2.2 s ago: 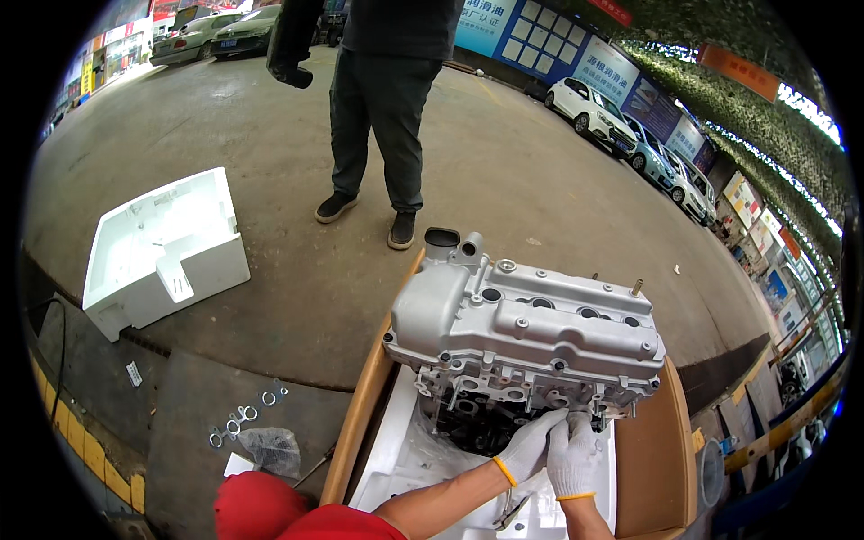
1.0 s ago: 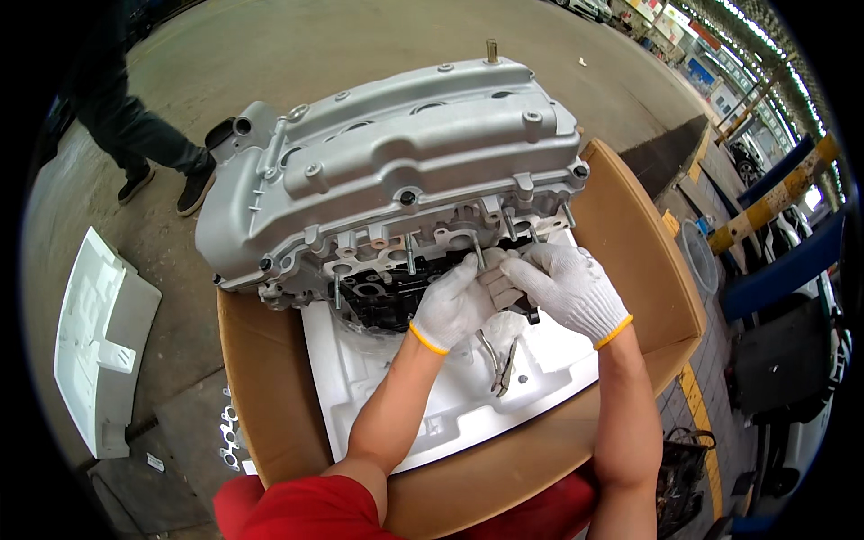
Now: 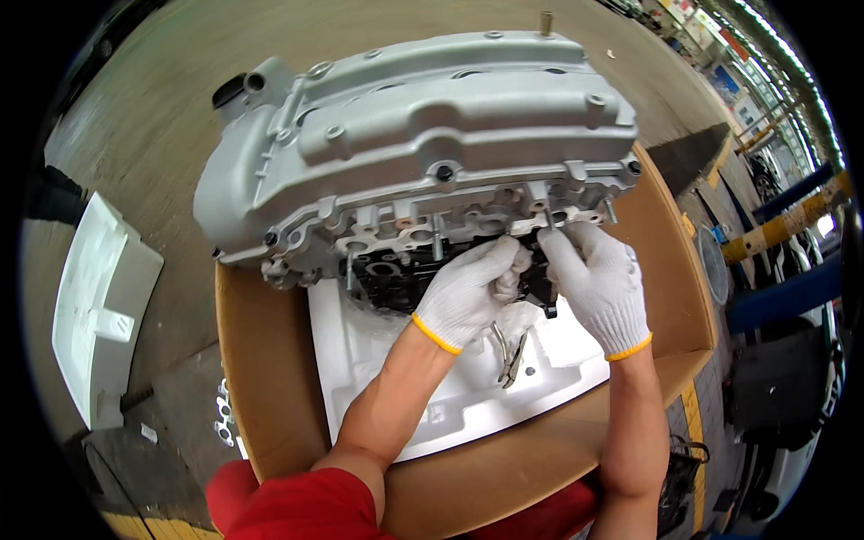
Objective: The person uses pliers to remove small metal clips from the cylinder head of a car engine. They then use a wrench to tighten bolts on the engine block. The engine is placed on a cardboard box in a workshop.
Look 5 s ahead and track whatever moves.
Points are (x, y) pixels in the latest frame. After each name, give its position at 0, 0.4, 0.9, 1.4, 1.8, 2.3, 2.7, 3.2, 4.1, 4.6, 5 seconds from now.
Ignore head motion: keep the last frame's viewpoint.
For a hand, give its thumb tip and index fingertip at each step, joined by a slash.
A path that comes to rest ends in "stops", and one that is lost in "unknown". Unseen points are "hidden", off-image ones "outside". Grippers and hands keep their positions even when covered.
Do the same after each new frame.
threaded metal stud: (509, 234) hidden hidden hidden hidden hidden (527, 228) (525, 234) hidden hidden hidden
left hand: (506, 236)/(513, 256) (521, 237)/(530, 258) (530, 231)/(541, 250) (521, 232)/(551, 247) (533, 231)/(548, 264) (515, 235)/(545, 254) (511, 235)/(549, 245) (511, 237)/(540, 240) (534, 239)/(549, 252) (543, 232)/(555, 241) (554, 239)/(560, 240)
right hand: (553, 241)/(554, 245) (562, 235)/(568, 253) (564, 234)/(571, 257) (577, 230)/(577, 253) (573, 228)/(576, 257) (566, 230)/(571, 257) (544, 243)/(556, 240) (529, 256)/(548, 237) (532, 253)/(537, 241) (542, 242)/(544, 232) (546, 238)/(546, 228)

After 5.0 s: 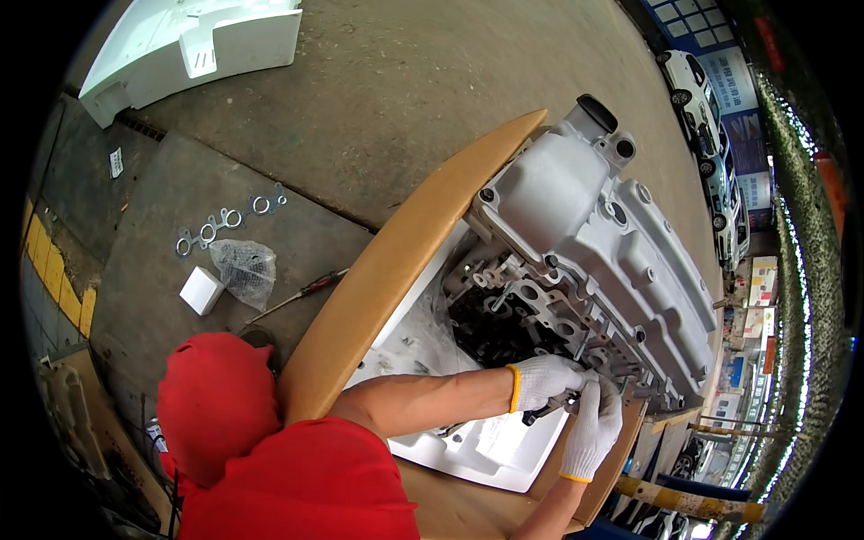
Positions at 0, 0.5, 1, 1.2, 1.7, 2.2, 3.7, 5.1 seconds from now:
left hand: (588, 382)/(591, 387) (594, 379)/(593, 387) (594, 374)/(591, 389) (592, 374)/(589, 391) outside (462, 466)/(464, 436) (322, 453)/(341, 419) (350, 350)/(377, 352)
right hand: (596, 382)/(594, 374) (595, 383)/(595, 374) (593, 382)/(591, 374) (597, 383)/(594, 375) (601, 389)/(592, 391) (581, 372)/(576, 376) (594, 392)/(606, 398) (501, 437)/(511, 417)

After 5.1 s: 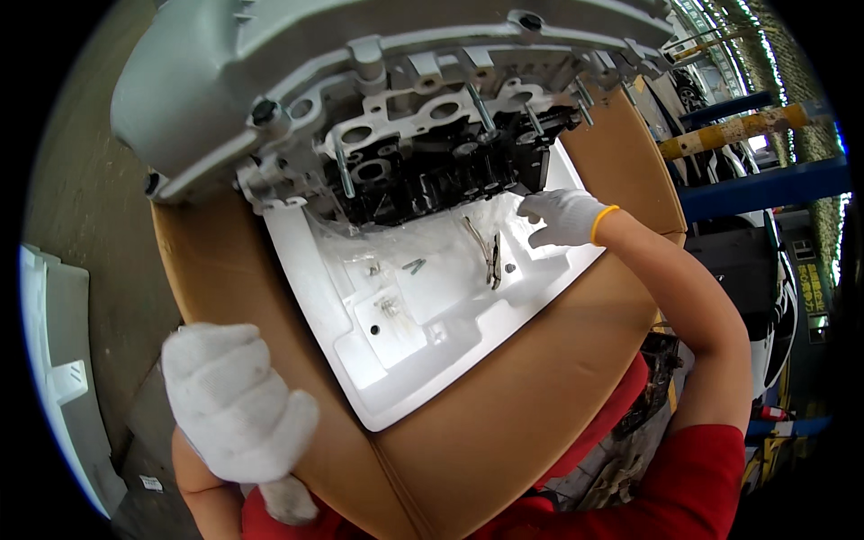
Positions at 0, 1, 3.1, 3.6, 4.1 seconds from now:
metal locking pliers: (487, 252) (485, 269) (562, 167) hidden hidden
left hand: (306, 416)/(309, 407) (299, 422)/(307, 412) (544, 101)/(516, 151) (516, 90)/(489, 116) (538, 86)/(507, 117)
right hand: (535, 240)/(522, 213) (488, 263)/(481, 253) (544, 126)/(544, 113) unknown

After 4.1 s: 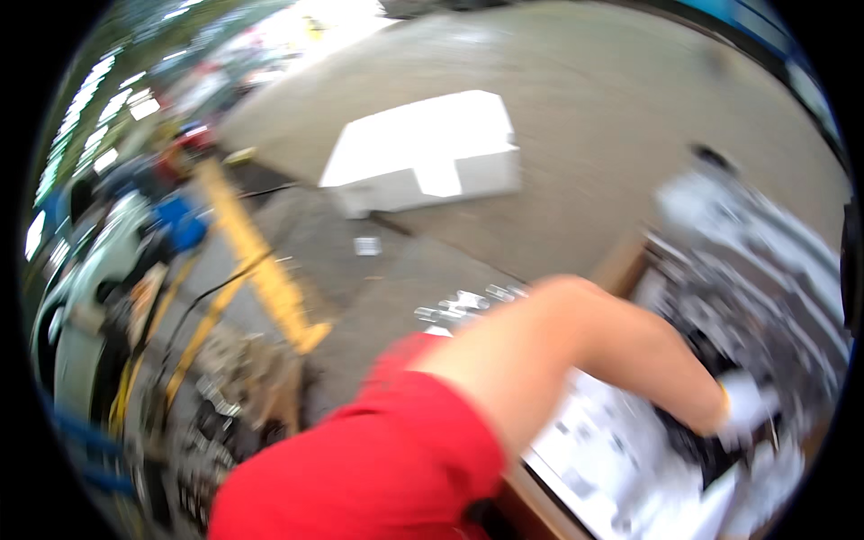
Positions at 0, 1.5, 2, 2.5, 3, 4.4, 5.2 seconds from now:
metal locking pliers: hidden (747, 425) (756, 423) (746, 423) (745, 427) (764, 441) (761, 449)
threaded metal stud: hidden (769, 383) (768, 380) (771, 381) (754, 394) (757, 399) (757, 410)
left hand: (779, 386)/(752, 404) (761, 396)/(738, 417) (758, 399)/(734, 419) (759, 399)/(737, 416) (736, 440)/(719, 434) (607, 406)/(615, 383) (609, 408)/(619, 381)

